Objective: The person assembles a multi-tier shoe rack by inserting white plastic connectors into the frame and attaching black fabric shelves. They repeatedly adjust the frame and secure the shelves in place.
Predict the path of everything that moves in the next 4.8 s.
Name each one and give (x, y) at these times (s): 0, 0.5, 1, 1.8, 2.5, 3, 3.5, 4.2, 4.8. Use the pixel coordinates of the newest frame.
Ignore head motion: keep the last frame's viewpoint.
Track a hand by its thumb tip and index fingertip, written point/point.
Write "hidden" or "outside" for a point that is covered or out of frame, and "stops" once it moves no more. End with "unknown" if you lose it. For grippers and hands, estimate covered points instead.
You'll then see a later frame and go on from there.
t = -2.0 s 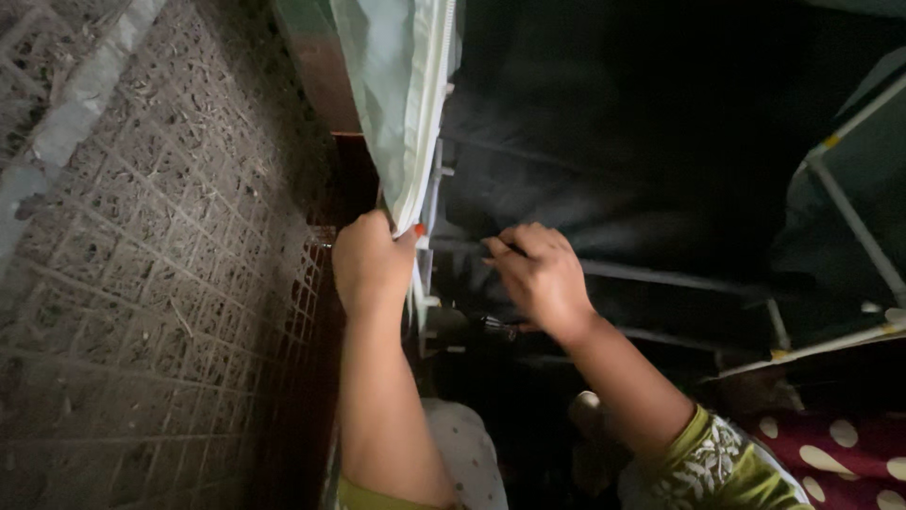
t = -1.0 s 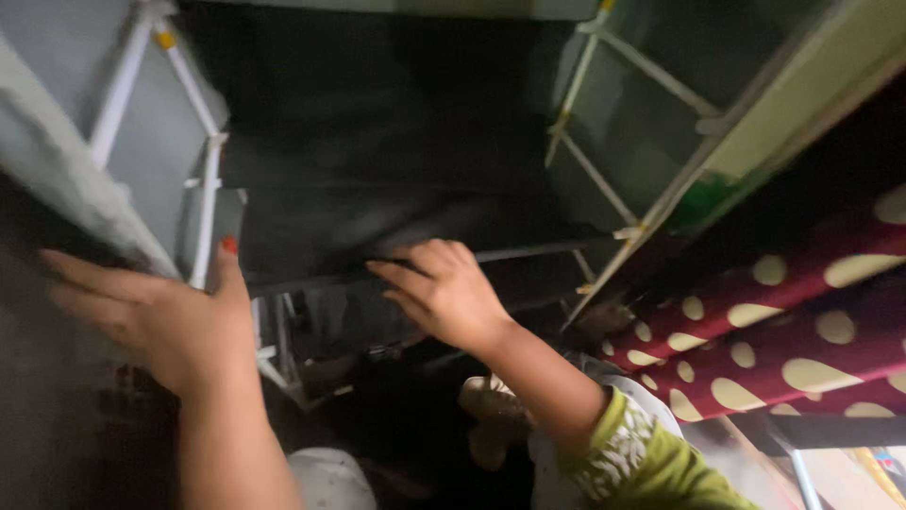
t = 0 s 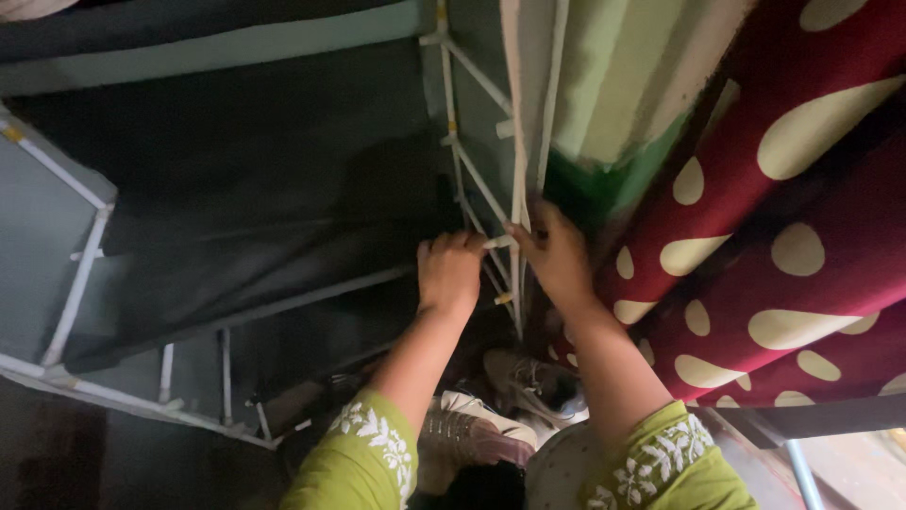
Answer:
black fabric shelf: (276, 269) (281, 271) (278, 271) (285, 263) (283, 269) (291, 266) (294, 268) (295, 269) (284, 265)
left hand: (481, 248)/(478, 245) (483, 248)/(481, 244) (479, 252)/(484, 245) (480, 247)/(482, 240) (476, 251)/(481, 241) (478, 247)/(480, 238) (477, 250)/(480, 242) (483, 250)/(484, 241) (437, 268)/(440, 254)
right hand: (507, 227)/(528, 210) (507, 221)/(520, 220) (505, 225)/(519, 229) stops

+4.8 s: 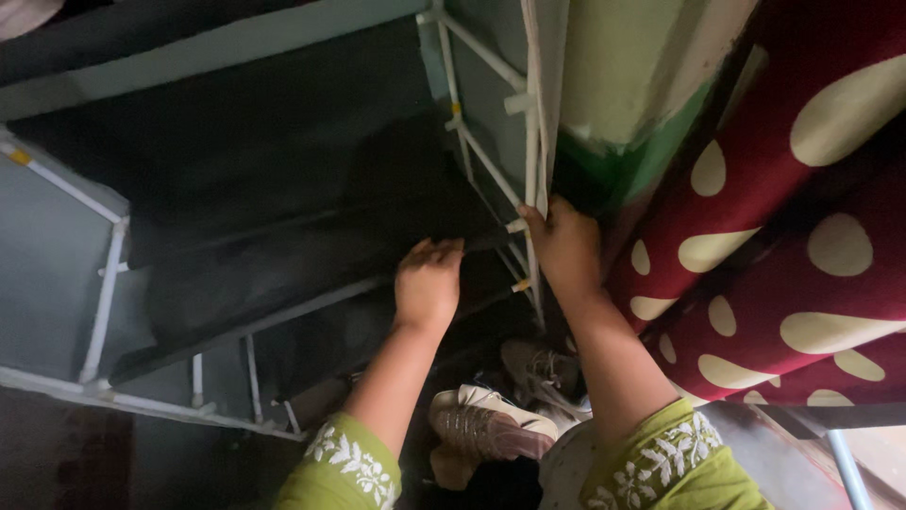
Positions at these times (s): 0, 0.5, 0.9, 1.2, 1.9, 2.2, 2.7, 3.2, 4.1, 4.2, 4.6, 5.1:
black fabric shelf: (297, 262) (313, 295) stops
black fabric shelf: (262, 142) (262, 142) (255, 157) (257, 161) (210, 175) (207, 169) (237, 177) (220, 178) (193, 189) (194, 186) (205, 193) (211, 189)
white shoe rack frame with grey cover: (304, 191) (286, 185) (278, 183) (280, 190) (244, 211) (244, 211) (244, 211) (244, 211) (238, 204) (239, 208) (247, 216) (249, 212)
left hand: (454, 255)/(457, 240) (416, 221)/(382, 217) (315, 200)/(326, 212) (315, 203)/(320, 209) (320, 193)/(327, 203) (317, 206)/(313, 225) (350, 227)/(344, 241) (482, 192)/(499, 147) (438, 180)/(434, 155) (430, 179)/(428, 154) (456, 175)/(459, 149) (470, 170)/(475, 144)
right hand: (522, 205)/(541, 216) (514, 211)/(532, 214) (508, 211)/(527, 216) (510, 217)/(528, 221) (489, 206)/(509, 182) (497, 187)/(513, 163) (482, 179)/(475, 196) (486, 193)/(471, 192) (513, 154)/(524, 157) (516, 155)/(525, 157) (522, 161)/(519, 151) (518, 169)/(515, 152)

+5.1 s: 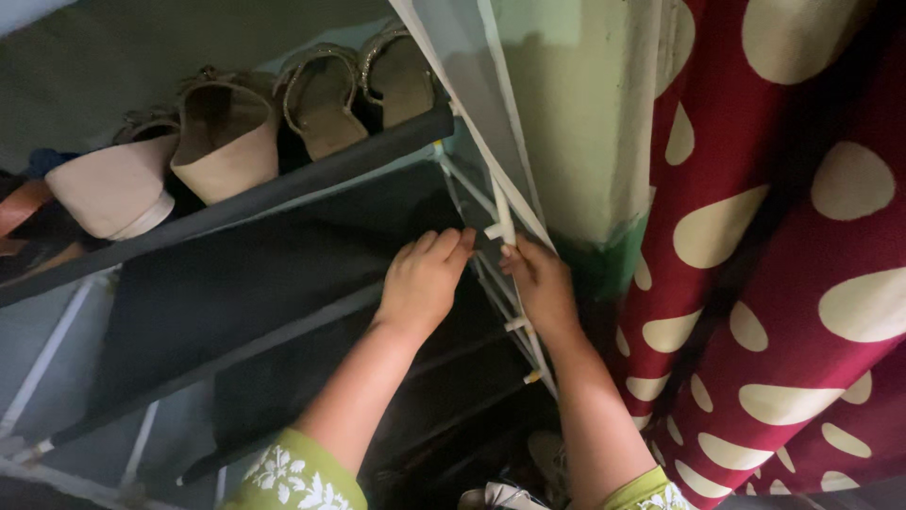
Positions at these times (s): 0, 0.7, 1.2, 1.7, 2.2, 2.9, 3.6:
black fabric shelf: (262, 290) (273, 274) (260, 260) (245, 271) (183, 320) (168, 316) (186, 316)
white shoe rack frame with grey cover: (290, 300) (282, 295) (288, 293) (271, 309) (232, 337) (189, 354) (173, 364)
left hand: (462, 258)/(466, 236) (418, 267)/(429, 236) (265, 323)/(267, 295) (42, 452)/outside (56, 443)/(25, 433) (62, 438)/(35, 430) (67, 435)/(38, 423)
right hand: (508, 251)/(507, 236) (511, 244)/(515, 232) (516, 232)/(519, 224) (368, 333)/(372, 311) (49, 464)/(12, 452) (51, 450)/(17, 442) (61, 447)/(30, 436)

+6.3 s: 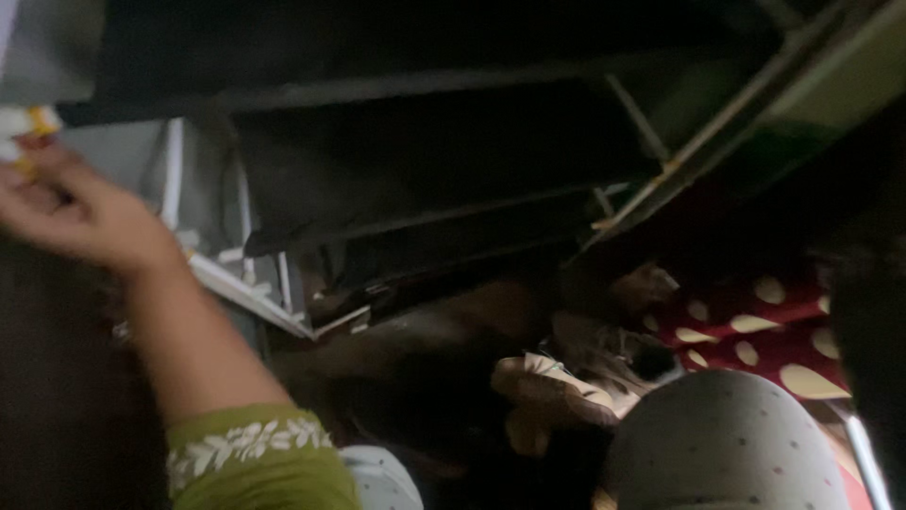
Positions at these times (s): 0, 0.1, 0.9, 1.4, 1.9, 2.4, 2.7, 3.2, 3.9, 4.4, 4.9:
black fabric shelf: (432, 156) (432, 156) (432, 156) (432, 156) (432, 156) (432, 156) (432, 156) (432, 156) (391, 142) stops
white shoe rack frame with grey cover: (425, 113) (427, 110) (372, 97) (344, 45) (340, 34) (415, 43) (415, 43) (359, 53) (314, 63) (333, 69) (331, 67)
left hand: (55, 159)/outside (66, 145)/outside (122, 225)/(96, 205) (102, 207)/(86, 194) (162, 211)/(81, 209) (432, 107)/(385, 26) (190, 286)/(154, 280) (171, 246)/(133, 250) (155, 219)/(156, 214) (160, 218)/(161, 215) (159, 215)/(163, 220)
right hand: outside outside (717, 6)/(739, 20) outside (743, 4)/outside (665, 68)/(664, 66) (627, 63)/(630, 76) (361, 253)/(357, 243) (254, 232)/(242, 211) stops

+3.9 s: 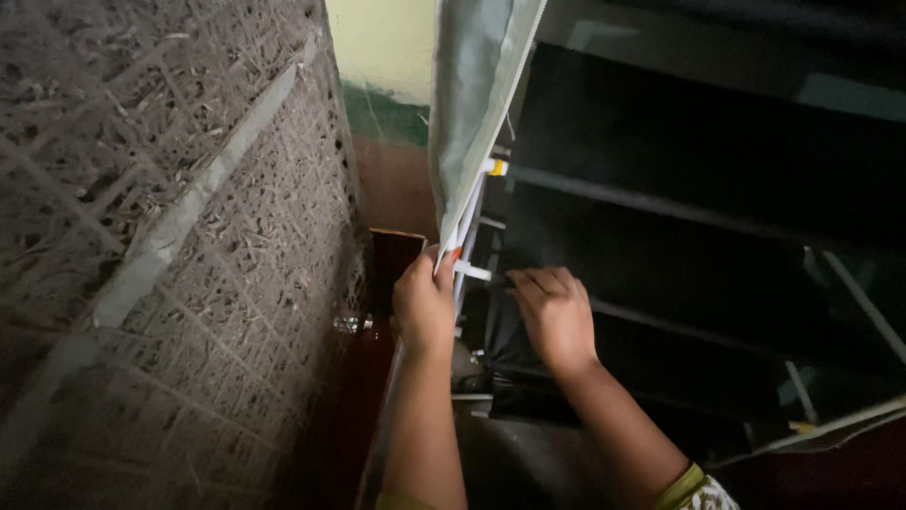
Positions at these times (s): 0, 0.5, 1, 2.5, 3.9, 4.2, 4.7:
black fabric shelf: (665, 276) (664, 277) (665, 276) (665, 254) (649, 247) (659, 252) (638, 250)
white shoe rack frame with grey cover: (665, 205) (672, 213) (666, 209) (681, 203) (660, 185) (660, 185) (633, 226)
left hand: (451, 253)/(447, 247) (452, 253)/(448, 249) (454, 251)/(447, 253) (462, 242)/(450, 259) (594, 275)/(554, 222) (613, 297)/(572, 242) (460, 251)/(454, 246)
right hand: (513, 294)/(513, 275) (517, 292)/(517, 273) (516, 293)/(514, 274) (532, 286)/(532, 259) (736, 352)/(775, 314) (782, 363)/(812, 331) (756, 380)/(767, 399)

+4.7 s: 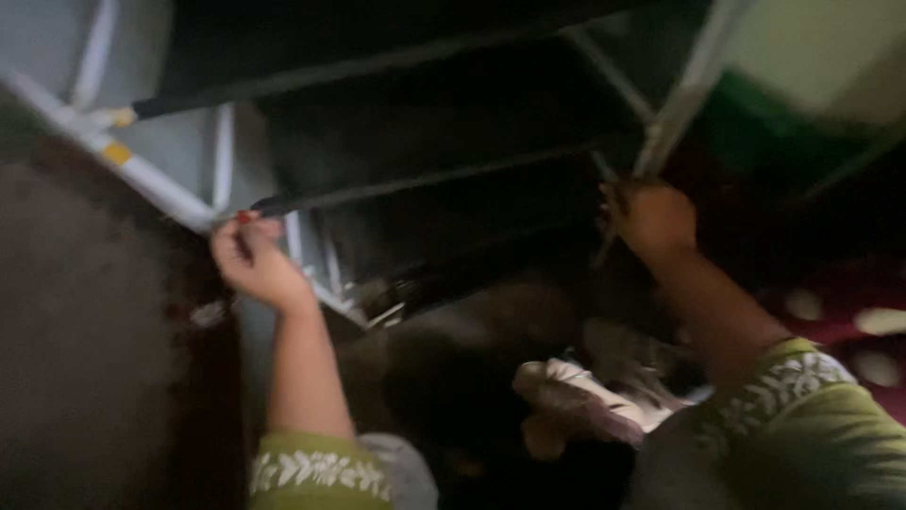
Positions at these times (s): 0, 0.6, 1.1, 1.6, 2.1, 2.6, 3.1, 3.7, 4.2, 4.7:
black fabric shelf: (425, 125) (447, 127) (447, 127) (447, 127) (447, 127) (447, 127) (447, 127) (454, 121) (444, 124) (440, 123)
black fabric shelf: (453, 220) (498, 209) (462, 214) (465, 210) (468, 212) (467, 209) (473, 210) (430, 208) stops
white shoe rack frame with grey cover: (418, 99) (463, 120) (443, 139) (455, 139) (452, 139) (448, 138) (466, 105) (430, 90) (421, 95) (419, 91)
left hand: (253, 217)/(248, 215) (338, 251)/(320, 253) (331, 252)/(324, 256) (321, 252)/(319, 250) (336, 253)/(333, 258) (337, 248)/(332, 253) (319, 252)/(307, 251) (227, 216)/(220, 205) (218, 208)/(217, 198) (225, 211)/(225, 205)
right hand: (607, 193)/(627, 205) (421, 278)/(408, 264) (414, 276)/(402, 259) (424, 263)/(401, 237) (417, 259)/(394, 237) (410, 258)/(385, 239) (374, 264)/(356, 244) (349, 203)/(323, 184) (343, 201)/(317, 183) (339, 202)/(314, 186)

